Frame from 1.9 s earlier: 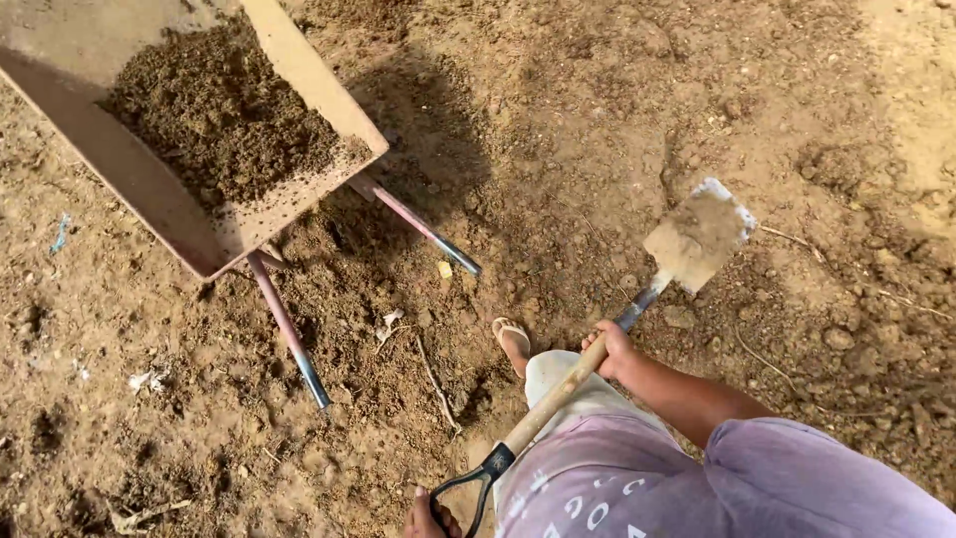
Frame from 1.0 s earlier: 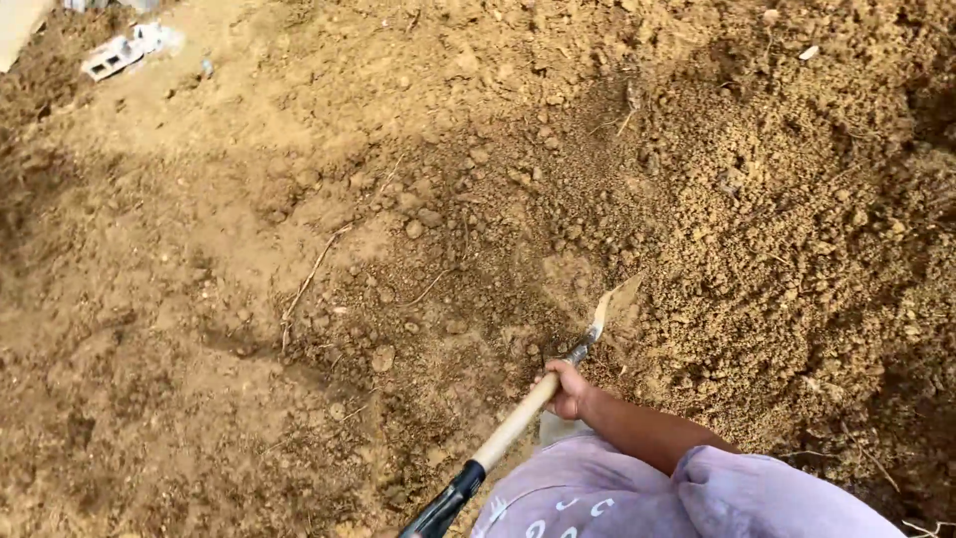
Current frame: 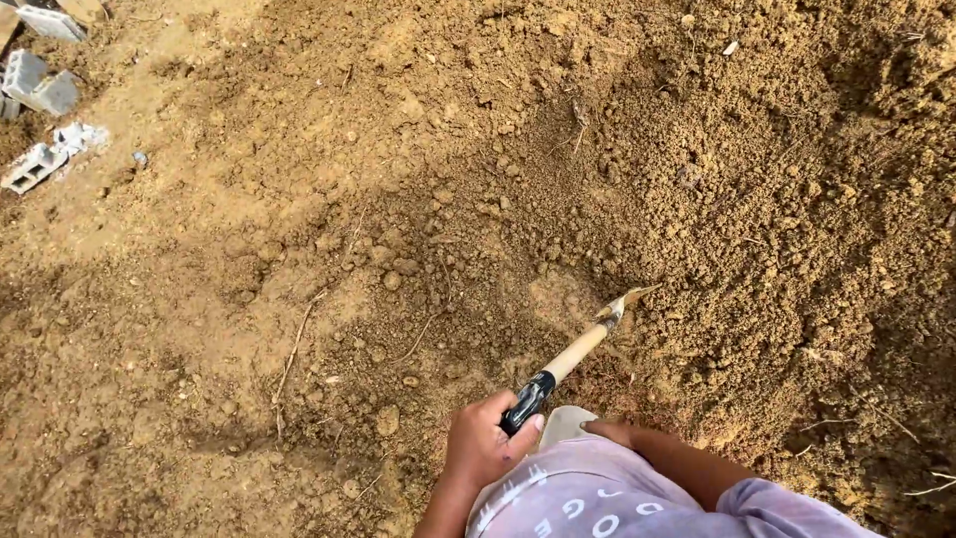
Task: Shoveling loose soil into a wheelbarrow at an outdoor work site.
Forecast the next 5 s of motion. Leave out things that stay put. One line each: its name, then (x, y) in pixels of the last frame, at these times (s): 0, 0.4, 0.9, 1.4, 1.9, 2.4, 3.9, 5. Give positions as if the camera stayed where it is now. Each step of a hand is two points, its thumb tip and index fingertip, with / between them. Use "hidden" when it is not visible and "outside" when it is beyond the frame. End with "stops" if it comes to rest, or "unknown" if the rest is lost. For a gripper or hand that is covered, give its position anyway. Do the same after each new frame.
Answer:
shovel with wooden shaft and black D-grip: (574, 354) (592, 346) (659, 351) (704, 344) (656, 311) (605, 271) (571, 315) (675, 274)
left hand: (540, 419)/(515, 424) (568, 398)/(540, 400) (640, 414)/(605, 420) (680, 431)/(647, 432) (629, 387)/(601, 388) (566, 344)/(545, 345) (410, 380)/(418, 391) (513, 351)/(523, 359)
right hand: (582, 422)/(584, 430) (588, 452)/(584, 438) (631, 473)/(622, 467) (655, 485)/(666, 495) (638, 468)/(648, 482) (619, 322)/(597, 337) (597, 283)/(597, 287) (705, 238)/(703, 246)

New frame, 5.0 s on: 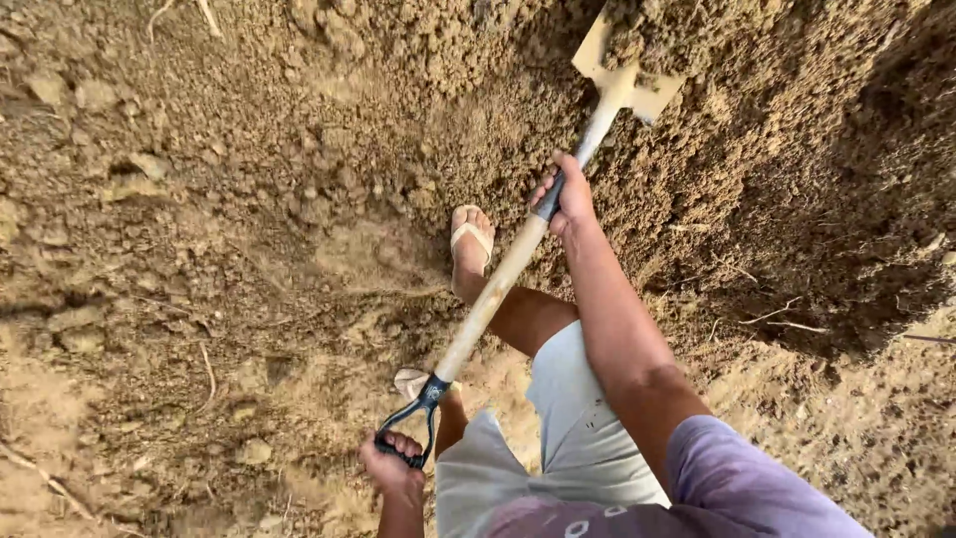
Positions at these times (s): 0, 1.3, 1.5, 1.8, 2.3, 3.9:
shovel with wooden shaft and black D-grip: (529, 239) outside outside outside outside (458, 356)
right hand: (554, 163)/(554, 179) outside outside outside outside (473, 294)/(479, 305)

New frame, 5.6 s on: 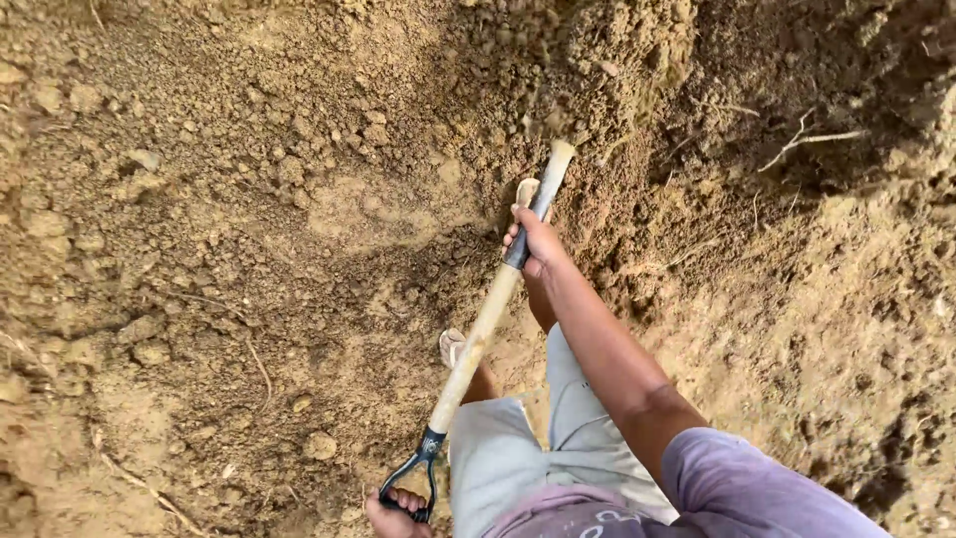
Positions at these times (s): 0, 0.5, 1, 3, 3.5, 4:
shovel with wooden shaft and black D-grip: (506, 278) (503, 413) (593, 514) (449, 407) (501, 299) (542, 207)
right hand: (515, 206)/(516, 217) (547, 360)/(540, 364) (657, 530)/(649, 532) (469, 322)/(470, 343) (509, 217)/(512, 233) (550, 120)/(560, 139)

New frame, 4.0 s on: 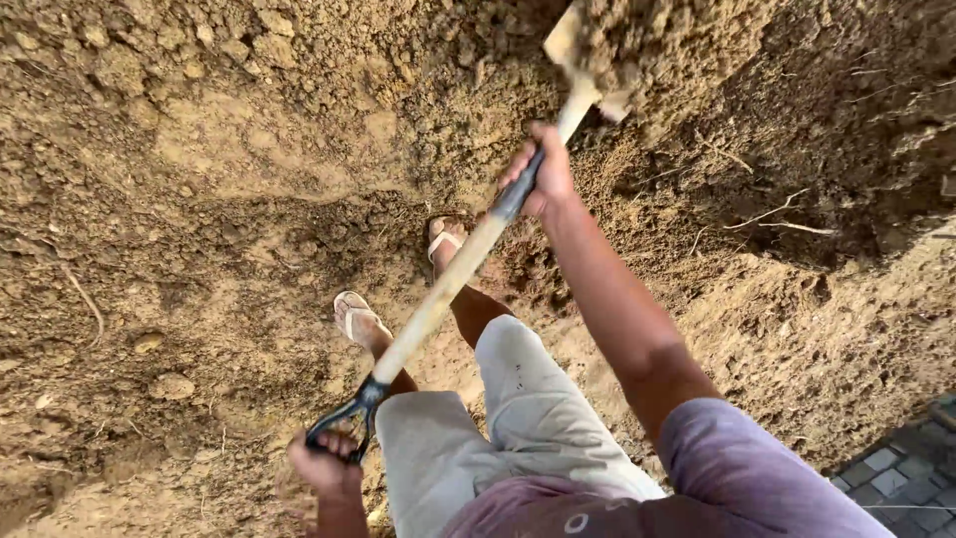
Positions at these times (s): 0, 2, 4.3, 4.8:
shovel with wooden shaft and black D-grip: (488, 233) outside (366, 276) (405, 252)
left hand: (292, 445)/(315, 456) outside unknown
right hand: (526, 131)/(531, 162) outside (382, 191)/(384, 215) (421, 151)/(423, 175)

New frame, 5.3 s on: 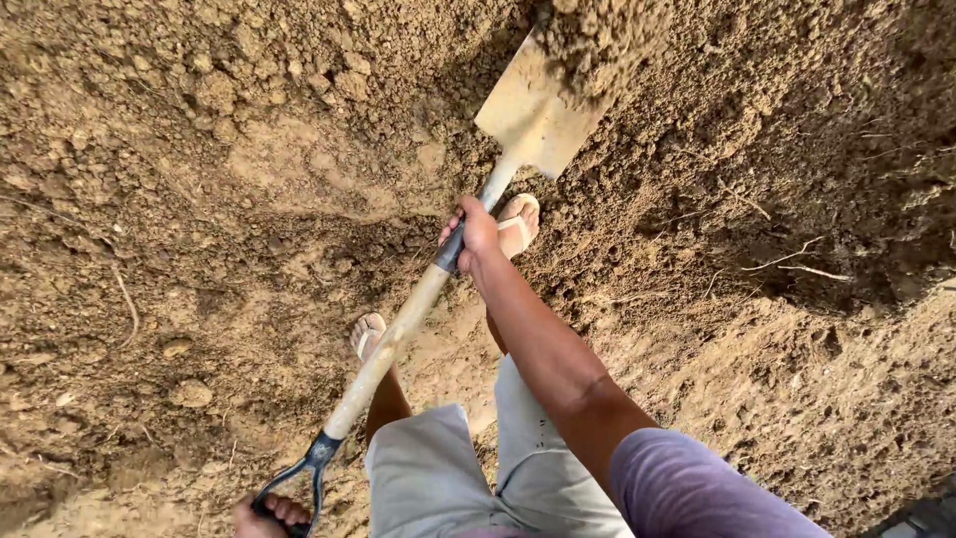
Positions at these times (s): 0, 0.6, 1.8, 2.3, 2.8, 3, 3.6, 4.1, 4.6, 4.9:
shovel with wooden shaft and black D-grip: (433, 282) (482, 228) (438, 392) (418, 484) outside outside outside outside (524, 474) (523, 386)
left hand: (255, 488)/(277, 504) (316, 452)/(342, 462) unknown
right hand: (459, 199)/(460, 213) (504, 133)/(510, 150) (502, 315)/(498, 331) (488, 457)/(479, 467) outside outside outside outside/(648, 535) (670, 409)/(631, 424) (628, 280)/(603, 308)

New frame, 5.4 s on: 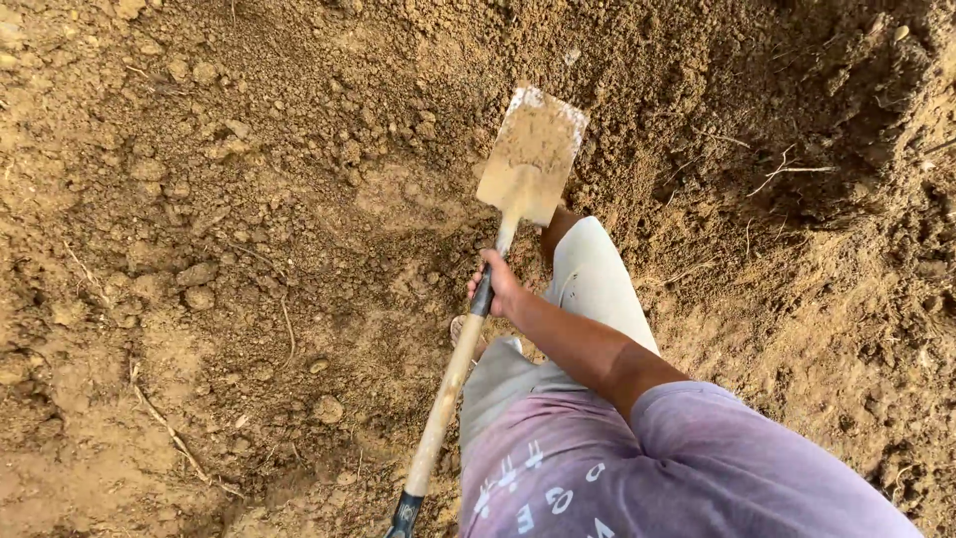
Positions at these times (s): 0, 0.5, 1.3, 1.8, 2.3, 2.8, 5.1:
shovel with wooden shaft and black D-grip: (471, 332) (477, 208) (531, 3) outside outside outside (617, 518)
right hand: (482, 252)/(482, 267) (479, 144)/(481, 156) outside outside outside outside (651, 522)/(638, 521)

